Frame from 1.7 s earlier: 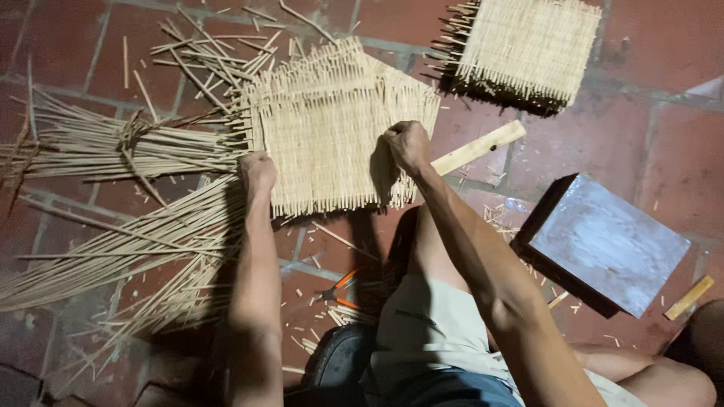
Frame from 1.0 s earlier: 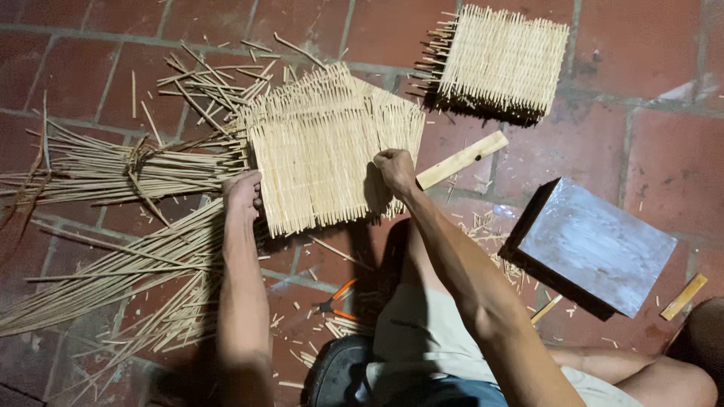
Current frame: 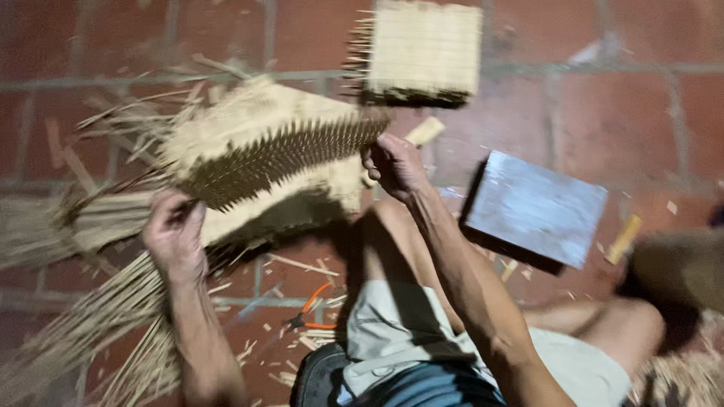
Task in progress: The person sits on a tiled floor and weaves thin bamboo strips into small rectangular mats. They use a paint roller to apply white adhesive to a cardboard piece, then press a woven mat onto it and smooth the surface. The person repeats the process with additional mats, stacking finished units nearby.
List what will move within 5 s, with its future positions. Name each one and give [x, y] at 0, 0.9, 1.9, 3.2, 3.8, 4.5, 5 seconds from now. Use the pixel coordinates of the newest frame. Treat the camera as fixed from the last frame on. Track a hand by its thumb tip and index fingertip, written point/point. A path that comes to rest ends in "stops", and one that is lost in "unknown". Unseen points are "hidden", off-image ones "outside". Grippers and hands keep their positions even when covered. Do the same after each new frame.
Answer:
woven bamboo mat: [283, 156] [522, 229] [518, 228] [515, 222] [520, 219] [522, 215] [523, 214]
left hand: [201, 205]/[194, 202] [455, 218]/[453, 206] [449, 216]/[448, 206] [446, 213]/[447, 201] [454, 211]/[454, 202] [461, 201]/[458, 197] [462, 203]/[461, 201]
right hand: [382, 133]/[382, 148] [577, 265]/[573, 254] [561, 264]/[568, 247] [552, 260]/[561, 244] [565, 260]/[567, 242] [578, 254]/[579, 235] [580, 255]/[582, 234]

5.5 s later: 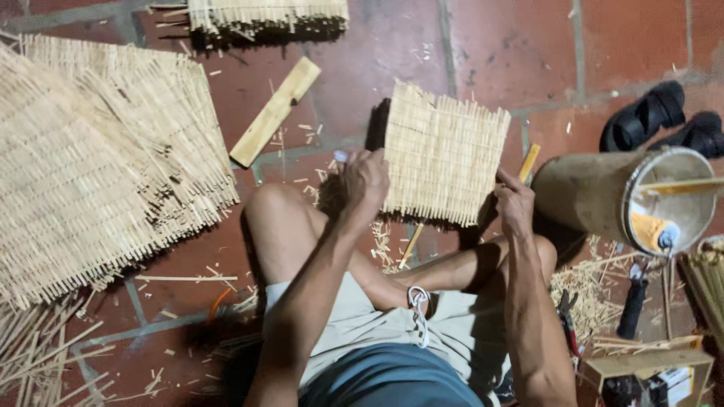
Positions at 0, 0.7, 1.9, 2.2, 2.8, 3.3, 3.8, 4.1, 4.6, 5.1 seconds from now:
woven bamboo mat: [442, 155] [440, 152] [427, 164] stops
wide notched wooden slat: [275, 112] [275, 112] [275, 112] [266, 120] [405, 172] [420, 173] [426, 174] [425, 178] stops
thin pointed bamboo stick: [411, 245] [411, 245] [411, 245] [411, 245] [411, 245] [411, 245] [411, 245] [411, 245] [411, 245] [396, 250]
left hand: [382, 157]/[382, 153] [376, 154]/[377, 159] [332, 143]/[312, 142] [279, 143]/[252, 124] [393, 189]/[402, 161] [411, 186]/[426, 156] [459, 181]/[451, 181] [457, 181]/[452, 179] [451, 186]/[443, 183] [449, 182]/[445, 182]
right hand: [497, 190]/[495, 165] [500, 185]/[500, 166] [458, 186]/[480, 182] [456, 190]/[477, 186] [454, 191]/[477, 183] [450, 190]/[497, 179] [448, 190]/[491, 178] [459, 198]/[488, 187] [502, 241]/[506, 236] [393, 265]/[394, 265]

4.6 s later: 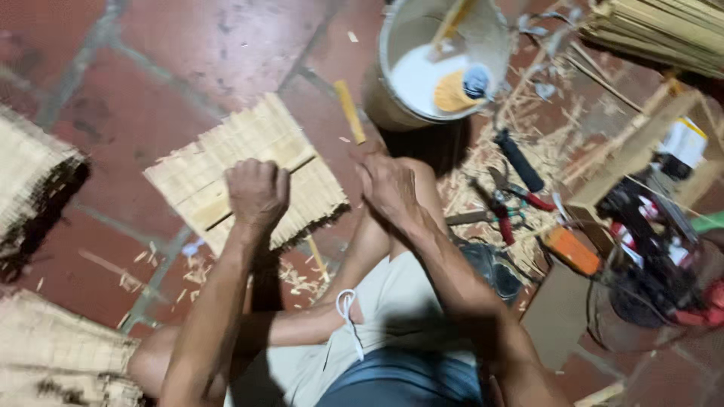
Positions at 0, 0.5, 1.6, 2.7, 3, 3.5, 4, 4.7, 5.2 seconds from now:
wide notched wooden slat: [253, 188] [259, 182] [277, 162] [275, 162] [280, 163] [272, 166] [272, 164] [279, 163] [279, 163]
thin pointed bamboo stick: [318, 258] [316, 246] [181, 134] [183, 139] [178, 140] [205, 119] [195, 127] [197, 131] [191, 134]
left hand: [282, 168]/[274, 172] [279, 165]/[275, 170] [290, 165]/[290, 164] [288, 168]/[283, 143] [290, 177]/[292, 179] [287, 171]/[285, 182] [287, 169]/[287, 179] [292, 177]/[290, 187] [292, 172]/[290, 180]
right hand: [367, 171]/[368, 162] [323, 260]/[328, 257] [179, 132]/[186, 136] [177, 140]/[186, 144] [178, 139]/[185, 142] [202, 117]/[207, 122] [192, 126]/[197, 128] [192, 129]/[198, 134] [187, 133]/[192, 135]

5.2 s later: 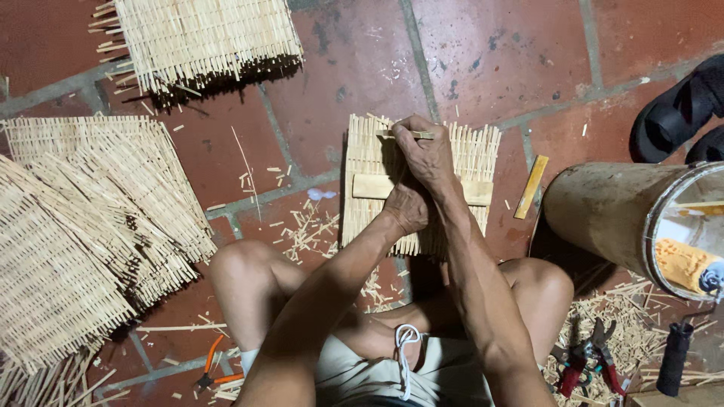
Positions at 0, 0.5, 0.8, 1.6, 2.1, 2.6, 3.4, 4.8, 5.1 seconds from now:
wide notched wooden slat: [422, 190] [422, 190] [422, 190] [443, 184] [427, 195] [415, 198] stops
thin pointed bamboo stick: [407, 135] [399, 129] [398, 130] [403, 127] [508, 160] [458, 148] [455, 151] [440, 146] [437, 148]
left hand: [429, 209]/[420, 212] [426, 209]/[419, 216] [426, 209]/[421, 216] [466, 195]/[463, 193] [456, 209]/[449, 202] [446, 209]/[436, 202] [443, 206]/[433, 203] stops
right hand: [399, 127]/[396, 128] [391, 125]/[388, 127] [391, 124]/[388, 128] [392, 118]/[396, 123] [490, 153]/[491, 149] [447, 142]/[442, 144] [445, 143]/[438, 146] [428, 143]/[422, 140] [425, 146]/[421, 141]

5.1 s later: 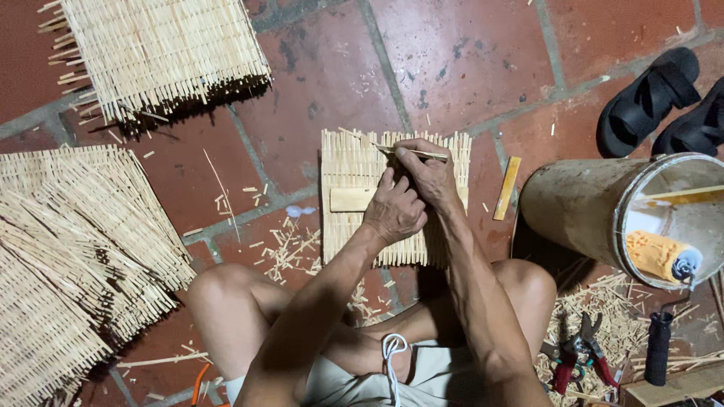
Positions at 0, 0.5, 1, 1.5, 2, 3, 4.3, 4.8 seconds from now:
thin pointed bamboo stick: [413, 153] [415, 153] [446, 159] [447, 161] [446, 163] [477, 166] [375, 140] [369, 146]
left hand: [422, 211]/[410, 209] [424, 209]/[412, 207] [430, 209]/[425, 191] [430, 209]/[424, 189] [430, 209]/[424, 191] [435, 224]/[433, 191] [431, 202]/[441, 172] [383, 164]/[424, 157]
right hand: [402, 152]/[398, 147] [407, 146]/[402, 146] [432, 153]/[430, 152] [434, 153]/[429, 152] [431, 154]/[427, 157] [464, 160]/[459, 159] [360, 136]/[357, 136] [356, 140]/[355, 143]

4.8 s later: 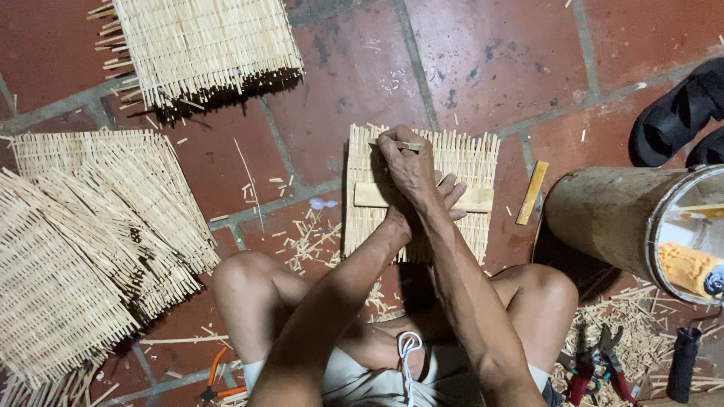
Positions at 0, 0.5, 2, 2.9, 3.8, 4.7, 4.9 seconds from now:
wide notched wooden slat: [423, 198] [421, 198] [413, 210] [413, 211] [417, 210] [418, 203] [419, 202]
thin pointed bamboo stick: [396, 145] [427, 146] [455, 297] [452, 297] [438, 294] [415, 280] [402, 298]
left hand: [408, 164]/[449, 159] [450, 219]/[450, 195] [455, 231]/[461, 194] [455, 233]/[462, 195] [451, 210]/[459, 194] [443, 197]/[449, 194] [443, 196]/[449, 193]
right hand: [383, 138]/[382, 141] [419, 140]/[413, 138] [447, 319]/[463, 290] [444, 309]/[462, 287] [436, 317]/[442, 296] [413, 302]/[416, 290] [401, 317]/[393, 315]

